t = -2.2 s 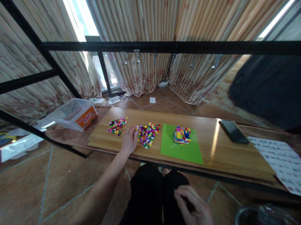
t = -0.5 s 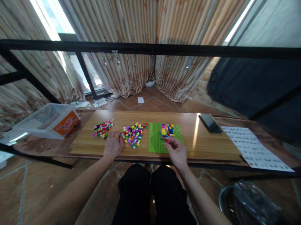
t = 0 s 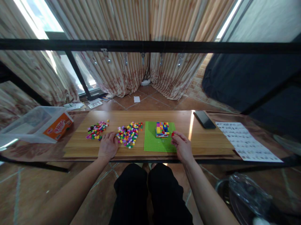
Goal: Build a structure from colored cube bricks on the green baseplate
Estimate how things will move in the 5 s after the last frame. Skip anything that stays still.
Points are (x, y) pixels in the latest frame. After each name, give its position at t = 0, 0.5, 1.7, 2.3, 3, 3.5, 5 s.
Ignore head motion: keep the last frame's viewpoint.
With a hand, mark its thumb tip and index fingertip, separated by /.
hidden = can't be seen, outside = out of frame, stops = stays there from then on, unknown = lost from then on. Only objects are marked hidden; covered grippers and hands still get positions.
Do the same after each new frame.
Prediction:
right hand: (173, 136)/(174, 133) (170, 133)/(169, 130) (171, 133)/(169, 130) (172, 131)/(171, 130) (168, 129)/(168, 129) (167, 129)/(168, 129) (128, 140)/(129, 141)

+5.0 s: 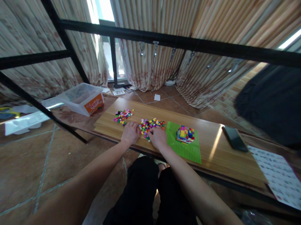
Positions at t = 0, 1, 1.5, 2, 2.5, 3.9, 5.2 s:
purple cube brick: hidden (206, 141) (199, 135) (190, 135) stops
right hand: (149, 132)/(149, 134) (205, 142)/(205, 140) (198, 135)/(196, 134) (191, 134)/(188, 133) (196, 137)/(192, 132) (168, 148)/(162, 146) (154, 136)/(150, 134)

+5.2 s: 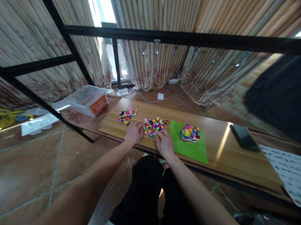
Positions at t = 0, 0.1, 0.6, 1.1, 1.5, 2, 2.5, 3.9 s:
orange cube brick: hidden hidden hidden (154, 129) (174, 136) (183, 141) (200, 143) hidden
right hand: (157, 135)/(153, 133) (155, 133)/(151, 132) (154, 132)/(152, 132) (155, 131)/(153, 132) (175, 138)/(174, 134) (185, 144)/(183, 138) (201, 143)/(199, 140) (195, 132)/(191, 131)

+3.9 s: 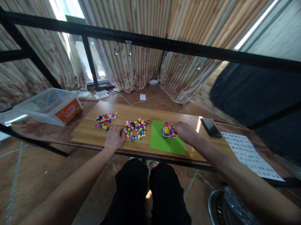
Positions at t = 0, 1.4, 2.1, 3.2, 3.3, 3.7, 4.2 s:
left hand: (123, 132)/(125, 130) (127, 129)/(128, 126) (173, 133)/(177, 130) (163, 141)/(168, 138) (163, 141)/(168, 138) (160, 138)/(165, 136) (107, 134)/(109, 132)
right hand: (173, 130)/(170, 129) (176, 130)/(174, 130) (177, 130)/(175, 130) (174, 132)/(177, 131) (173, 132)/(178, 130) (178, 130)/(183, 131) (152, 150)/(154, 150)

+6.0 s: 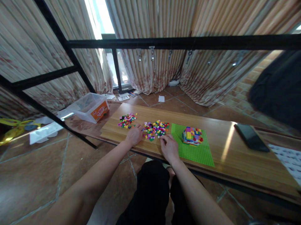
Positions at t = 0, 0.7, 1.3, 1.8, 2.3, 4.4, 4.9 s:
lavender cube brick: hidden (159, 135) (154, 138) (160, 141) (203, 142) hidden hidden
left hand: (142, 132)/(145, 130) (162, 137)/(161, 136) (157, 138)/(155, 136) (161, 142)/(160, 141) (188, 149)/(191, 141) (187, 150)/(189, 150) unknown
right hand: (162, 139)/(159, 139) (161, 135)/(158, 138) (161, 136)/(159, 132) (161, 141)/(158, 141) (204, 144)/(201, 142) (173, 139)/(169, 140) (167, 137)/(166, 139)

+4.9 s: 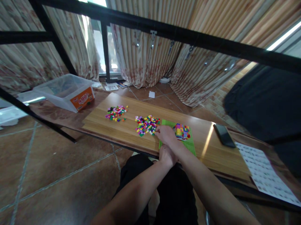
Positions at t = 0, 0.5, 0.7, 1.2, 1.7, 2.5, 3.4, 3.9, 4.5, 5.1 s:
small dark red brick: hidden (171, 133) (185, 146) (193, 137) (189, 134) (189, 133) hidden hidden hidden hidden
right hand: (157, 133)/(156, 135) (171, 135)/(169, 134) (186, 147)/(186, 145) (194, 138)/(190, 136) (189, 136)/(187, 135) (191, 136)/(188, 134) (189, 135)/(186, 135) (188, 137)/(189, 134) (181, 144)/(181, 144) (193, 139)/(191, 136)

